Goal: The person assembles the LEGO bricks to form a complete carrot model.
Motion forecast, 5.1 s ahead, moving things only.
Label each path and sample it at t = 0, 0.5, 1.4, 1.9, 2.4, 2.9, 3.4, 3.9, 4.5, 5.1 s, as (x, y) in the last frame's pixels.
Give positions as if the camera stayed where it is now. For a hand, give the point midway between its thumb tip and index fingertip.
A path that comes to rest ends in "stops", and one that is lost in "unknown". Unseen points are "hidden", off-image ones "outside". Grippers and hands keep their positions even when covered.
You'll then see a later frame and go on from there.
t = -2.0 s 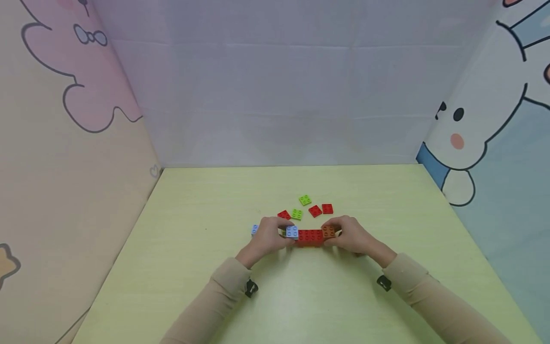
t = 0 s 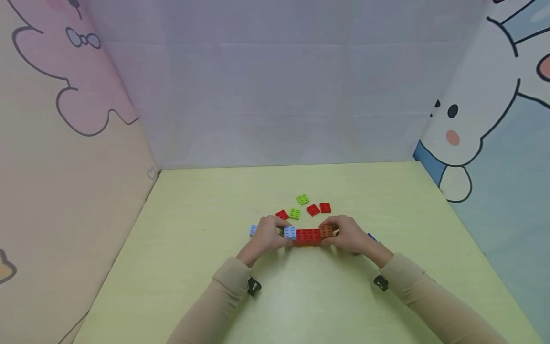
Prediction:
brown square LEGO brick: hidden hidden (262, 247) (262, 243) (265, 237) (282, 224) (298, 224) (301, 227) (301, 232) (302, 232)
left hand: (291, 236) (290, 234) (263, 234) (262, 246) (265, 241) (285, 226) (301, 225) (303, 229) (303, 233) (303, 234)

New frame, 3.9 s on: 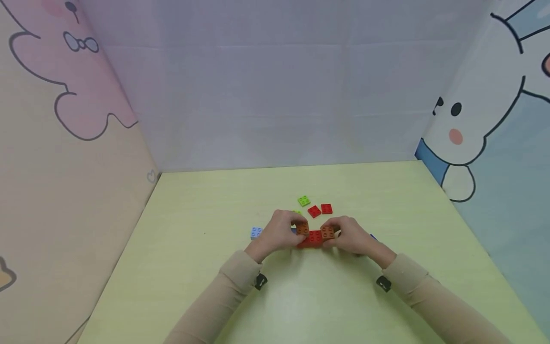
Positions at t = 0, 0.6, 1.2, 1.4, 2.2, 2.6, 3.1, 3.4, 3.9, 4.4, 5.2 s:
left hand: (305, 231) (305, 235) (305, 236) (305, 236) (304, 236) (305, 236) (299, 238) stops
right hand: (319, 239) (319, 239) (319, 239) (319, 239) (319, 238) (319, 238) (321, 238) (322, 238) (332, 235) (348, 237) (339, 237)

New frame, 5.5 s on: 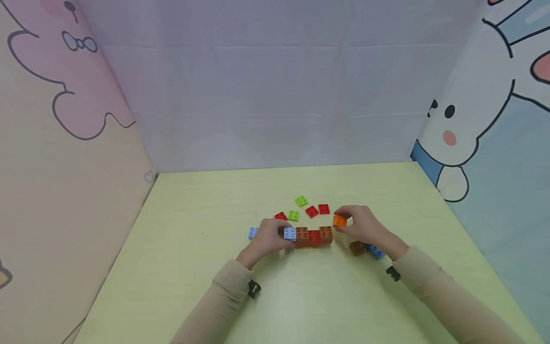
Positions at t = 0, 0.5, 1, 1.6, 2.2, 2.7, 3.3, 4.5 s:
orange square LEGO brick: (339, 221) (320, 220) (314, 226) (314, 229) stops
right hand: (333, 222) (314, 221) (308, 228) (308, 230) (308, 230) (307, 233) stops

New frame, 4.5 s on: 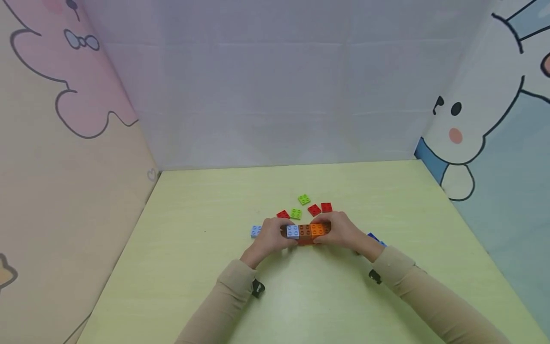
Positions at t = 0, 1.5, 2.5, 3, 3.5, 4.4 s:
brown square LEGO brick: (359, 250) (359, 250) (359, 250) (360, 247) (356, 238) (331, 225)
right hand: (309, 233) (331, 231) (357, 243) (357, 248) (351, 239) (326, 226)

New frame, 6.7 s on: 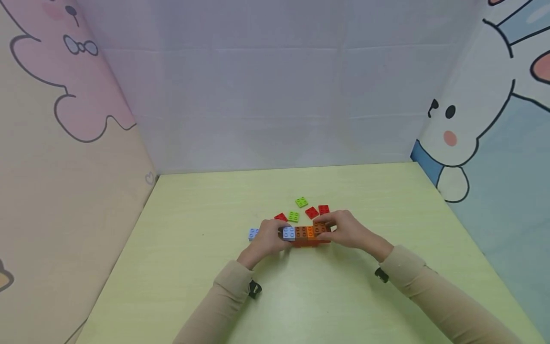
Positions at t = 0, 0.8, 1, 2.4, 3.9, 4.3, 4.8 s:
left hand: (292, 237) (289, 238) (289, 238) (289, 238) (271, 232) (281, 232) (279, 231)

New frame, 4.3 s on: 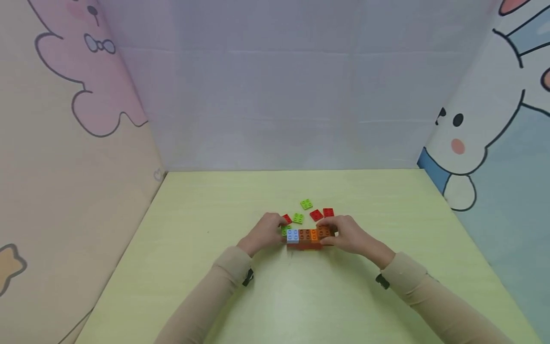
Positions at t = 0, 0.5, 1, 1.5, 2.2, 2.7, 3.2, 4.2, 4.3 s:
lime green square LEGO brick: (285, 230) (284, 230) (278, 225) (281, 220) (295, 227) (297, 230) stops
left hand: (286, 233) (285, 232) (278, 227) (283, 220) (297, 229) (298, 234) stops

